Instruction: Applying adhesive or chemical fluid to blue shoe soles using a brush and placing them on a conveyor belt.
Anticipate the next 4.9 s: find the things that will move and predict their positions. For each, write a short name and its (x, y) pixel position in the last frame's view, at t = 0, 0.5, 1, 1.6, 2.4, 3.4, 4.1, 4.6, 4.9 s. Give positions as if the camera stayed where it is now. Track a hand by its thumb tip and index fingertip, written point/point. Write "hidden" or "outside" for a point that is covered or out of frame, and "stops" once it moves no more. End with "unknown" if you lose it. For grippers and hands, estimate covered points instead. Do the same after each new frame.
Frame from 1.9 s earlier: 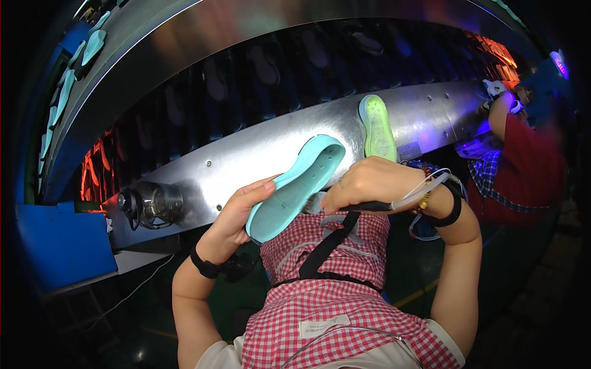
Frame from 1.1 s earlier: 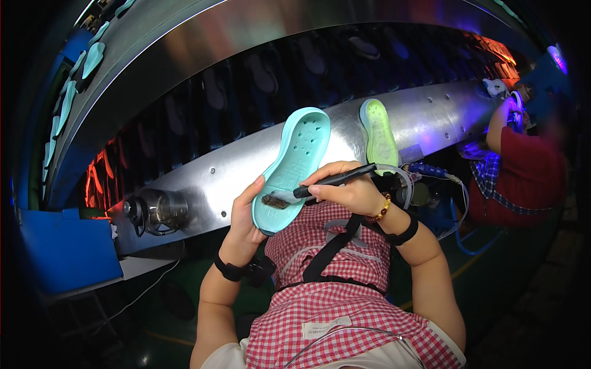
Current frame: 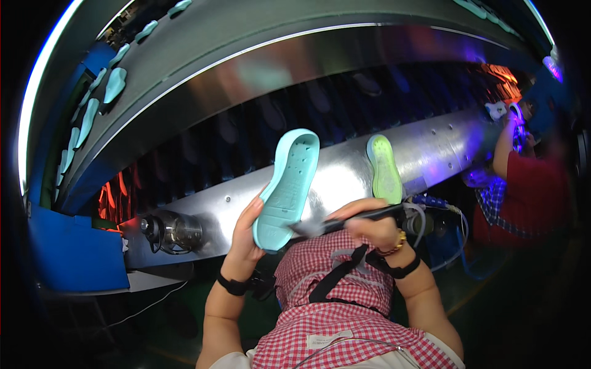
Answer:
black-handled glue brush: (344, 222) (392, 200) (428, 146) (430, 127) (393, 177) (322, 218) (341, 250) (342, 223) (338, 222)
light blue shoe sole: (287, 189) (150, 50) (139, 58) stops
light blue shoe sole: hidden outside outside outside (317, 197) (300, 225) (264, 218) (262, 206) (260, 201)
left hand: (257, 200)/(276, 185) (103, 69)/(137, 47) outside outside (302, 201)/(328, 191) (252, 212)/(289, 196) (215, 221)/(255, 185) (211, 214)/(252, 175) (208, 205)/(253, 167)
right hand: (351, 226)/(339, 218) (396, 208)/(388, 190) (428, 150)/(424, 142) (429, 129)/(425, 123) (394, 179)/(389, 169) (316, 229)/(310, 218) (336, 258)/(328, 249) (340, 238)/(333, 226) (338, 229)/(331, 219)

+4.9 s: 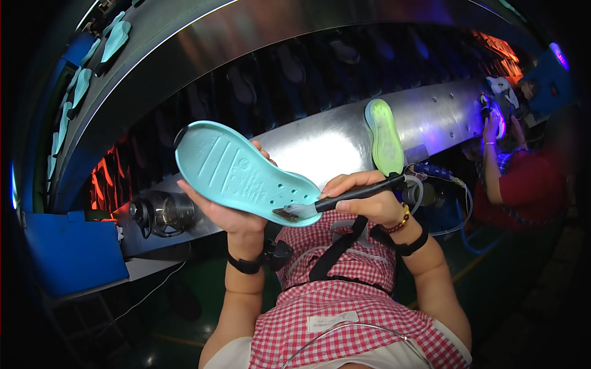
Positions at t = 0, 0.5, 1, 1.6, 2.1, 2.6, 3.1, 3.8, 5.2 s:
black-handled glue brush: (340, 198) (344, 203) (345, 210) (346, 217) (321, 187) (322, 217) (326, 185) (320, 192) (345, 186)
light blue shoe sole: (246, 176) (296, 148) (324, 193) (293, 189) (287, 188) (268, 182) (251, 171) (264, 145) (308, 187)
left hand: (181, 186)/(231, 134) (247, 174)/(283, 157) (296, 189)/(313, 187) (234, 181)/(265, 182) (230, 173)/(275, 156) (210, 177)/(259, 147) (188, 171)/(234, 135) (225, 171)/(261, 143) (286, 173)/(300, 172)
right hand: (341, 207)/(332, 194) (336, 227)/(322, 211) unknown

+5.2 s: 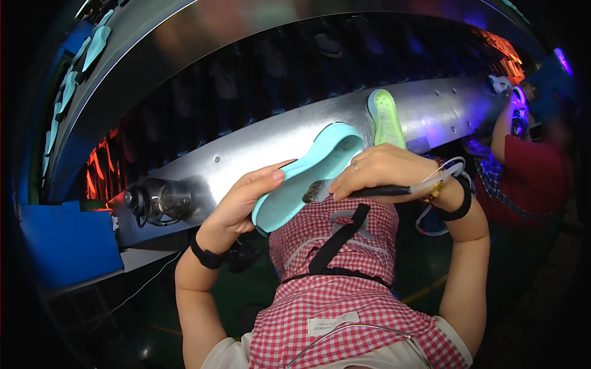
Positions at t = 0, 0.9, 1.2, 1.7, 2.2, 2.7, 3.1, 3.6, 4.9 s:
black-handled glue brush: (358, 191) (351, 142) (338, 165) (422, 187) (466, 124) (457, 82) (462, 85) (442, 134) (359, 224)
light blue shoe sole: (307, 177) (286, 149) (285, 148) (123, 15) (115, 19) stops
light blue shoe sole: hidden hidden hidden outside outside outside outside (228, 149) (291, 186)
left hand: (285, 173)/(302, 168) (269, 148)/(295, 140) (264, 150)/(292, 141) unknown
right hand: (360, 198)/(343, 193) (344, 143)/(339, 132) (330, 161)/(327, 145) (441, 184)/(420, 170) (475, 124)/(460, 114) (463, 80)/(450, 73) (462, 89)/(457, 78) (447, 134)/(439, 122) (347, 244)/(333, 226)

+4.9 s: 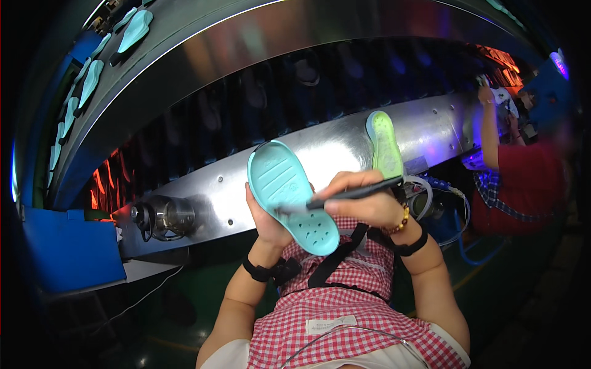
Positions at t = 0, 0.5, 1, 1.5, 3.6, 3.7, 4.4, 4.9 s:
black-handled glue brush: (337, 196) (333, 224) (326, 188) (335, 207) (326, 203) (335, 189) (320, 198) (325, 186)
light blue shoe sole: (291, 196) (248, 189) (255, 165) (313, 174) (255, 177) (253, 174) (274, 148) (281, 139)
left hand: (244, 184)/(291, 169) (197, 197)/(243, 157) (218, 177)/(265, 145) (280, 172)/(304, 173) (213, 168)/(256, 142) (211, 168)/(260, 144) (238, 170)/(275, 147) (239, 161)/(271, 140)
right hand: (329, 210)/(319, 198) (330, 237)/(319, 225) (328, 192)/(320, 183) (332, 216)/(319, 204) (319, 209)/(310, 197) (329, 204)/(319, 194) (317, 201)/(309, 193) (318, 196)/(308, 188)

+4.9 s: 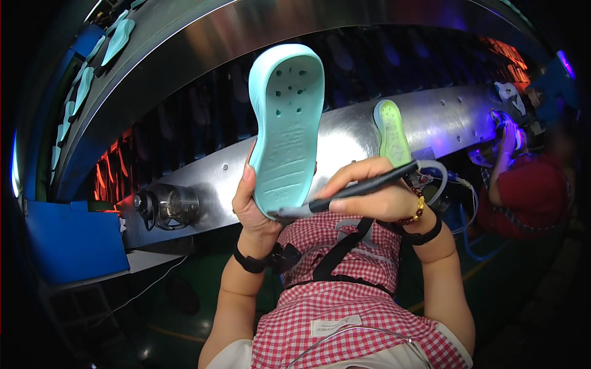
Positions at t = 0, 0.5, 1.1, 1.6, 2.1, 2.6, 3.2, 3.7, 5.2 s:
black-handled glue brush: (342, 196) (355, 208) (368, 194) (350, 170) (359, 152) (342, 202) (434, 194) (467, 133) (381, 189)
light blue shoe sole: (286, 131) (324, 164) (313, 177) (319, 154) (311, 150) (293, 142) outside (129, 28) (129, 28)
light blue shoe sole: hidden hidden hidden hidden hidden hidden outside outside (307, 188)
left hand: (236, 164)/(275, 135) (288, 156)/(309, 147) (292, 170)/(305, 165) (291, 159)/(312, 150) (289, 156)/(309, 147) (255, 153)/(283, 136) unknown
right hand: (333, 208)/(321, 197) (351, 220)/(338, 213) (366, 199)/(350, 194) (345, 173)/(338, 166) (354, 150)/(351, 141) (347, 205)/(336, 193) (450, 193)/(441, 181) (473, 135)/(467, 127) (386, 193)/(380, 178)

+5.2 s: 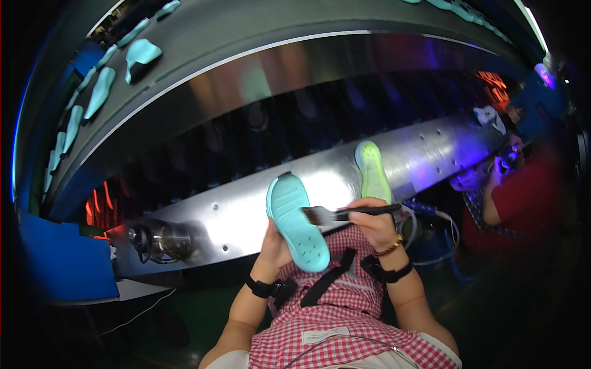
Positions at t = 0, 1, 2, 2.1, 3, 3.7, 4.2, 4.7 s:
black-handled glue brush: (351, 213) (328, 209) (331, 235) (335, 224) (324, 223) (338, 237) (329, 224) (325, 242)
light blue shoe sole: (296, 221) (291, 223) (248, 208) (250, 205) (311, 200) (293, 228) (281, 219) (274, 220)
left hand: (273, 217)/(310, 211) (256, 209)/(293, 198) (214, 211)/(258, 181) (215, 208)/(259, 177) (279, 204)/(297, 202) (255, 218)/(277, 219) (242, 200)/(281, 195) (230, 209)/(272, 196)
right hand: (354, 216)/(350, 205) (321, 224)/(314, 215) (329, 241)/(320, 231) (330, 233)/(321, 224) (320, 236)/(312, 227) (335, 244)/(326, 237) (324, 233)/(319, 223) (317, 248)/(311, 239)

